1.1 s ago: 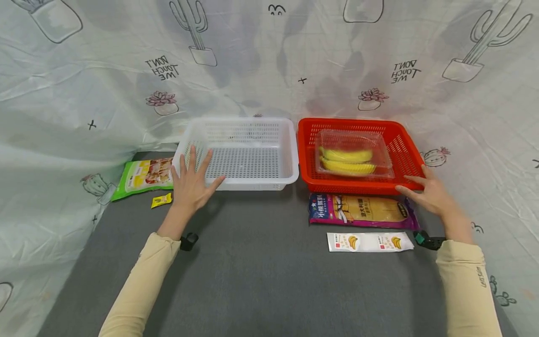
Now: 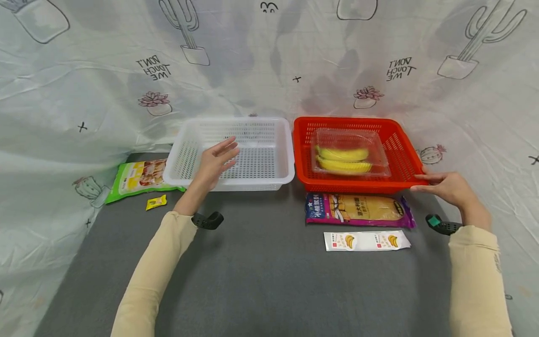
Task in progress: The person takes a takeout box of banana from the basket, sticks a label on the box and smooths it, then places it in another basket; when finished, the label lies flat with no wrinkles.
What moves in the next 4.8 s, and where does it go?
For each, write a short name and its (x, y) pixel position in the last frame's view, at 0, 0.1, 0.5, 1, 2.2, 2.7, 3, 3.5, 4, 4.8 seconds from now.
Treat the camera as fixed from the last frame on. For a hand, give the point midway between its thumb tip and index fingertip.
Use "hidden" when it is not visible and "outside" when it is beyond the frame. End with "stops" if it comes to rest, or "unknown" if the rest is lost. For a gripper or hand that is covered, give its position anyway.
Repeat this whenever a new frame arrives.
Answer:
left hand: (233, 143) (238, 141) (263, 135) (301, 135) (325, 147) (331, 150) (338, 154) (339, 157) (338, 158) (321, 152)

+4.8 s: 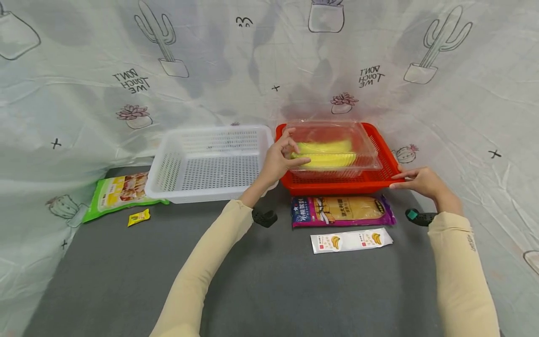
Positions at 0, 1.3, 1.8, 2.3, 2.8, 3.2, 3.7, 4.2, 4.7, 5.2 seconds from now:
clear plastic box of bananas: (328, 150) (289, 194) (271, 216) (257, 236) (239, 237) (225, 236) (217, 234) stops
left hand: (301, 157) (245, 215) (225, 244) (208, 264) (193, 264) (179, 265) (168, 261) (167, 260) (165, 260) (163, 258)

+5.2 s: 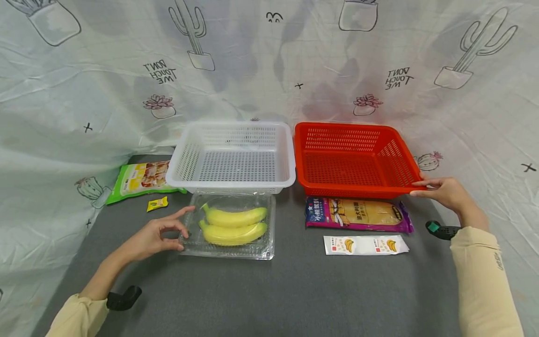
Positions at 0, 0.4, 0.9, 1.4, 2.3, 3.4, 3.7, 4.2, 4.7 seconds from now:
left hand: (180, 245) (179, 246) (188, 233) (255, 225) (332, 247) (326, 248) stops
right hand: (414, 188) (414, 189) (416, 184) (418, 197) (363, 239) (354, 245) (351, 243) stops

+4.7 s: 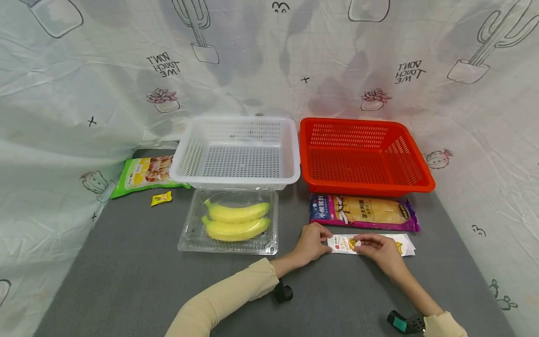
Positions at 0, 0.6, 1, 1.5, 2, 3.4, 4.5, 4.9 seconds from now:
banana label sticker: (346, 243) (354, 249) (356, 244) (355, 238) (355, 229) (292, 201) (246, 210) (234, 210)
left hand: (331, 246) (331, 246) (323, 250) (208, 220) (194, 231) (195, 236) stops
right hand: (354, 245) (368, 243) (365, 241) (364, 239) (364, 233) (299, 202) (247, 204) (235, 206)

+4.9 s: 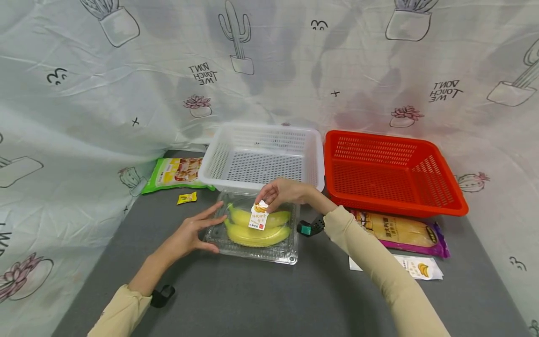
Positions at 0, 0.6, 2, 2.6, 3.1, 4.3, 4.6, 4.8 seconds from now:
left hand: (218, 237) (218, 237) (219, 236) (219, 236) (219, 237) (208, 182) stops
right hand: (259, 211) (256, 213) (254, 209) (250, 219) (251, 206) (274, 248) stops

